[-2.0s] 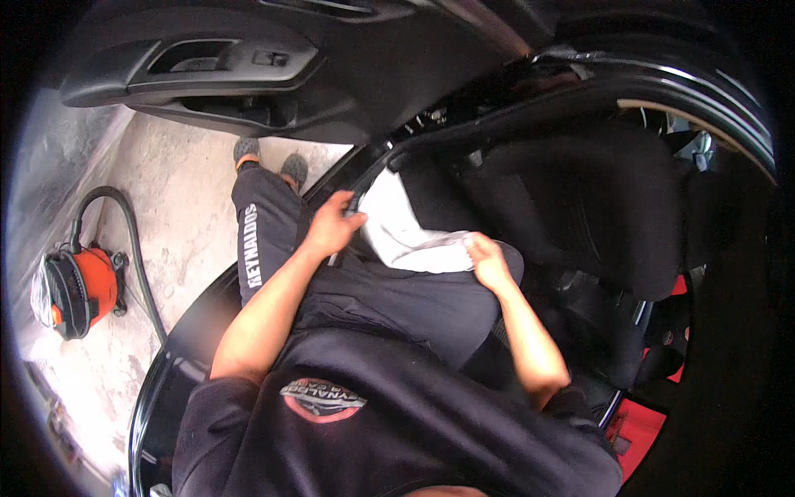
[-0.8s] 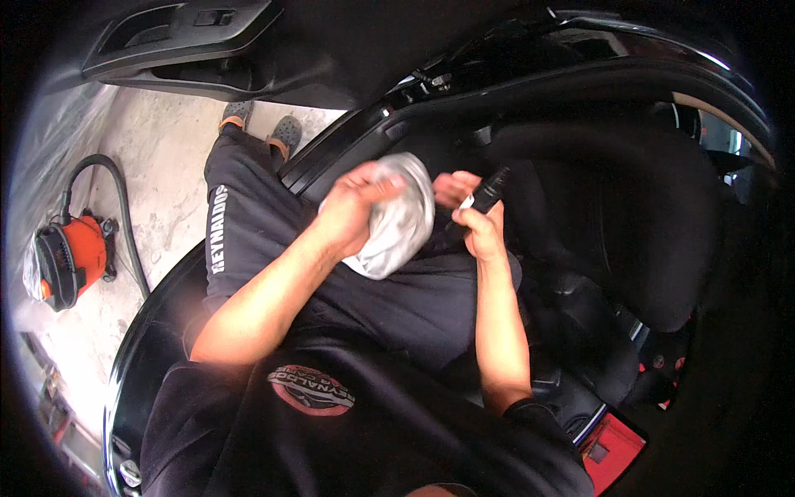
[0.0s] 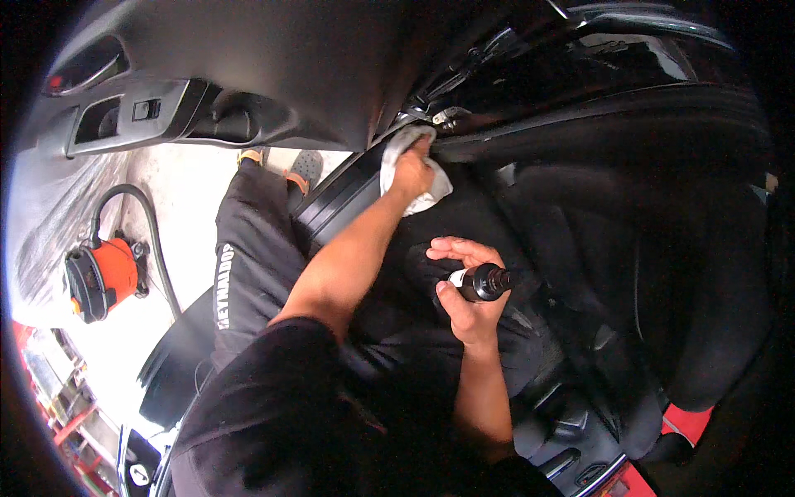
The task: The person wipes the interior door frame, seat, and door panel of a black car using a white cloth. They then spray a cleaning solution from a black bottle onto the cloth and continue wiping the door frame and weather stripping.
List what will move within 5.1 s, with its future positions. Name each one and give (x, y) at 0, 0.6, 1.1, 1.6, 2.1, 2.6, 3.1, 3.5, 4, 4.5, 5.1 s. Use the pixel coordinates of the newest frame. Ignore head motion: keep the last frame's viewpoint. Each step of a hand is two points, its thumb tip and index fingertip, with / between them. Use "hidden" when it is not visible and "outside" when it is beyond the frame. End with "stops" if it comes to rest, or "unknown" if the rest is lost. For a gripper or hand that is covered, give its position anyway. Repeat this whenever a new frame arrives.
white cloth: (414, 171) (406, 147) (393, 184) (319, 246) (298, 216) (341, 168) (363, 171) (300, 189) (337, 276) (444, 360) (430, 482)
black spray bottle: (479, 282) (491, 299) (480, 305) (456, 298) (488, 309) (448, 307) (407, 298) (414, 283) (448, 308) (514, 378) hidden
left hand: (420, 164)/(424, 136) (419, 138)/(413, 106) (402, 136)/(403, 121) (299, 214)/(298, 203) (285, 199)/(294, 187) (402, 138)/(401, 115) (366, 131)/(366, 117) (326, 182)/(327, 176) (333, 270)/(349, 259) (428, 399)/(461, 339) (395, 472)/(478, 406)
right hand: (441, 285)/(452, 245) (455, 303)/(468, 268) (449, 306)/(460, 274) (435, 301)/(445, 267) (457, 308)/(474, 279) (421, 306)/(431, 273) (390, 303)/(389, 270) (394, 286)/(397, 253) (413, 310)/(427, 300) (453, 364)/(481, 342) outside/(620, 489)

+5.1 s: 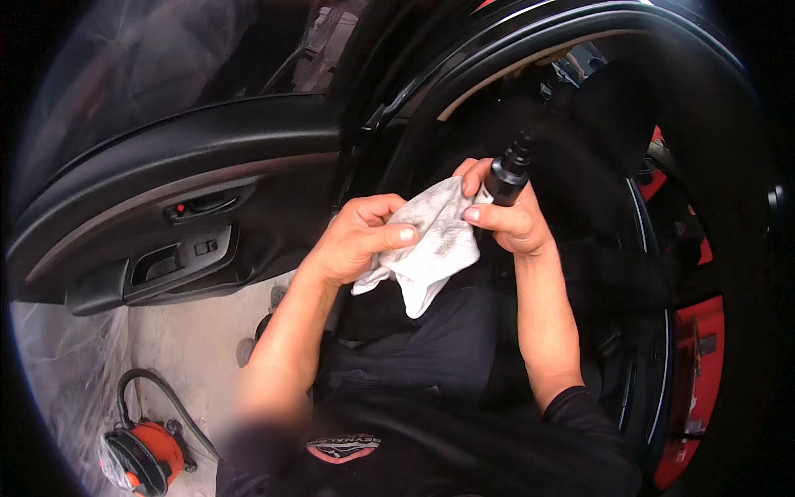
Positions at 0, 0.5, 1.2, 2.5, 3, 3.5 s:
white cloth: (429, 242) (422, 85) (441, 111) (601, 56) (696, 134) (685, 75)
black spray bottle: (507, 178) (516, 268) (529, 299) (518, 292) (533, 340) hidden
left hand: (409, 229)/(421, 217) (526, 46)/(505, 31) (478, 52)/(473, 51) (694, 49)/(695, 26) unknown
right hand: (475, 218)/(473, 194) (495, 281)/(500, 270) (509, 299)/(517, 290) (496, 288)/(505, 279) (495, 320)/(504, 306) unknown

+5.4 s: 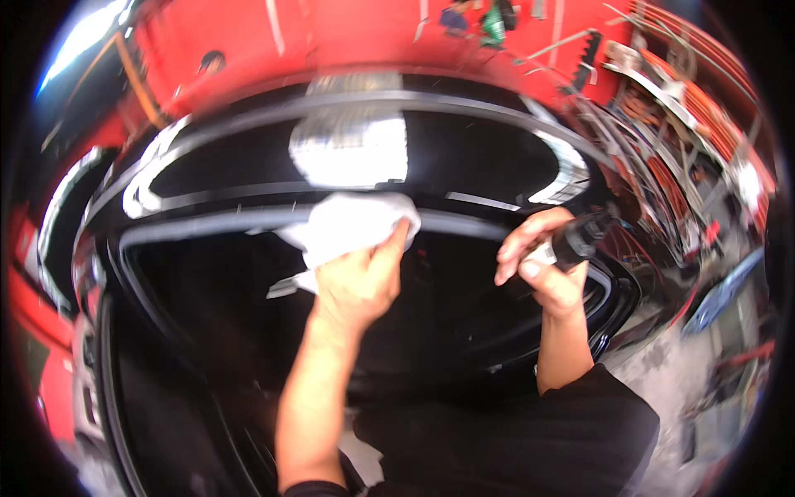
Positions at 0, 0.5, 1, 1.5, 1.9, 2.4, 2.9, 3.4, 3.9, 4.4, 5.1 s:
white cloth: (348, 230) (335, 272) (259, 287) (387, 272) (248, 279) (252, 285) (376, 275) (312, 269) (465, 262) (485, 273) (516, 270)
black spray bottle: (571, 242) (563, 264) (594, 273) (615, 280) (627, 284) (624, 280) (616, 296) (625, 285) (649, 388) (658, 382) (666, 365)
left hand: (360, 239)/(367, 209) (375, 237)/(383, 212) (226, 215)/(220, 205) (371, 192)/(360, 192) (198, 235)/(179, 212) (211, 239)/(192, 209) (363, 250)/(374, 225) (280, 224)/(288, 199) (429, 231)/(448, 205) (502, 280)/(507, 265) (494, 247)/(512, 232)
right hand: (531, 268)/(535, 229) (544, 272)/(543, 226) (600, 293)/(606, 258) unknown

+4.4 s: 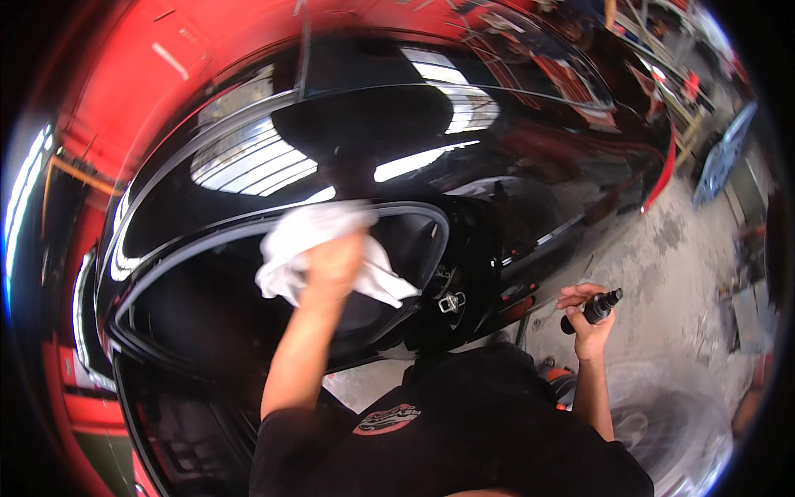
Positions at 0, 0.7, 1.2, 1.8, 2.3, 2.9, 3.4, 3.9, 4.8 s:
white cloth: (317, 246) (323, 240) (271, 256) (334, 228) (314, 238) (234, 248) (165, 261) (187, 268) (179, 274)
black spray bottle: (593, 311) (600, 288) (623, 281) (635, 269) (635, 263) (525, 276) (390, 204) (378, 221) (399, 232)
left hand: (338, 245)/(339, 230) (293, 231)/(298, 214) (257, 236)/(262, 227) (350, 222)/(354, 212) (388, 216)/(393, 210) (301, 226)/(301, 213) (199, 251)/(196, 234) (200, 247)/(197, 235) (208, 260)/(197, 250)
right hand: (567, 311)/(576, 290) (572, 286)/(583, 267) (599, 277)/(611, 258) (617, 264)/(626, 246) (641, 264)/(626, 236) (515, 281)/(513, 260) (361, 206)/(374, 194) (360, 217)/(374, 198) (390, 223)/(405, 203)

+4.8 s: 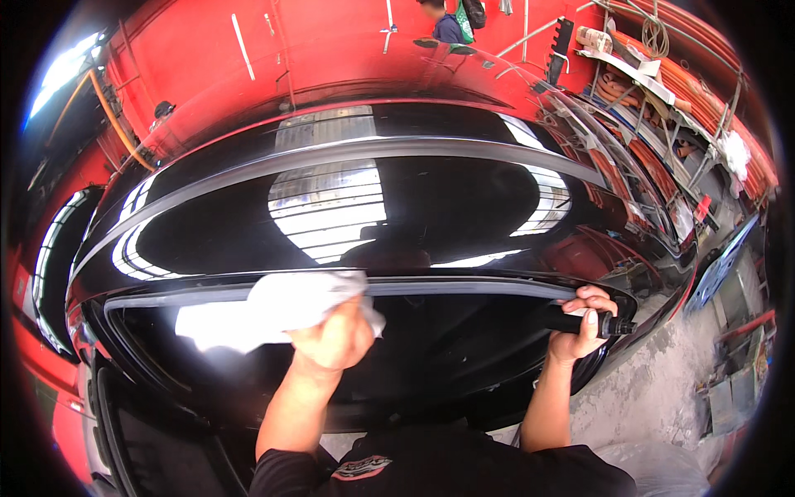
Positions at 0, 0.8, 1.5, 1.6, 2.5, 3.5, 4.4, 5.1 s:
white cloth: (280, 311) (167, 394) (177, 363) (186, 358) (154, 354) (173, 358) (199, 365) (335, 318)
black spray bottle: (591, 324) (544, 355) (550, 351) (539, 364) (547, 338) (551, 342) (539, 367) (562, 367)
left hand: (336, 304)/(331, 287) (158, 347)/(153, 336) (219, 344)/(174, 317) (221, 348)/(172, 313) (152, 329)/(142, 307) (144, 355)/(135, 351) (180, 343)/(168, 330) (341, 310)/(338, 305)
right hand: (594, 315)/(596, 299) (537, 348)/(543, 319) (547, 345)/(552, 319) (539, 357)/(545, 327) (540, 336)/(544, 305) (553, 344)/(555, 314) (538, 372)/(538, 334) (553, 371)/(555, 344)

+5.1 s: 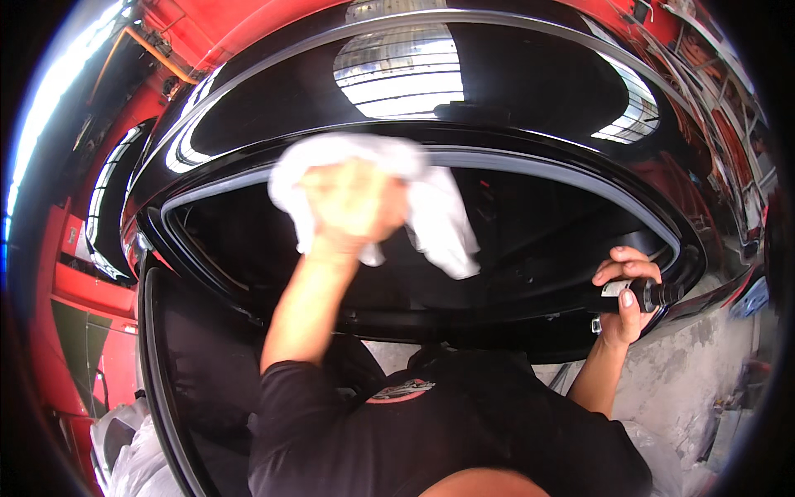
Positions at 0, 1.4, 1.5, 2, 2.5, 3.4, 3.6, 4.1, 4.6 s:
white cloth: (379, 186) (261, 219) (225, 220) (209, 238) (186, 235) (190, 230) (194, 226) (181, 229) (250, 240)
black spray bottle: (637, 294) (496, 224) (500, 224) (502, 222) (400, 239) (285, 261) (278, 268) (267, 263) (251, 268)
gray rubber weather stripping: (466, 158) (350, 177) (342, 177) (324, 182) (282, 191) (308, 214) (301, 217) (291, 211) (281, 199)
left hand: (388, 178)/(383, 170) (239, 206)/(230, 195) (202, 214)/(191, 201) (181, 226)/(166, 215) (175, 224)/(163, 210) (194, 225)/(181, 211) (192, 220)/(184, 207) (185, 225)/(169, 218) (203, 236)/(211, 218)
right hand: (627, 296)/(633, 263) (469, 203)/(483, 189) (472, 206)/(485, 191) (473, 201)/(488, 185) (379, 220)/(381, 200) (288, 263)/(275, 248) (280, 265)/(269, 251) (270, 264)/(261, 249) (251, 266)/(248, 247)

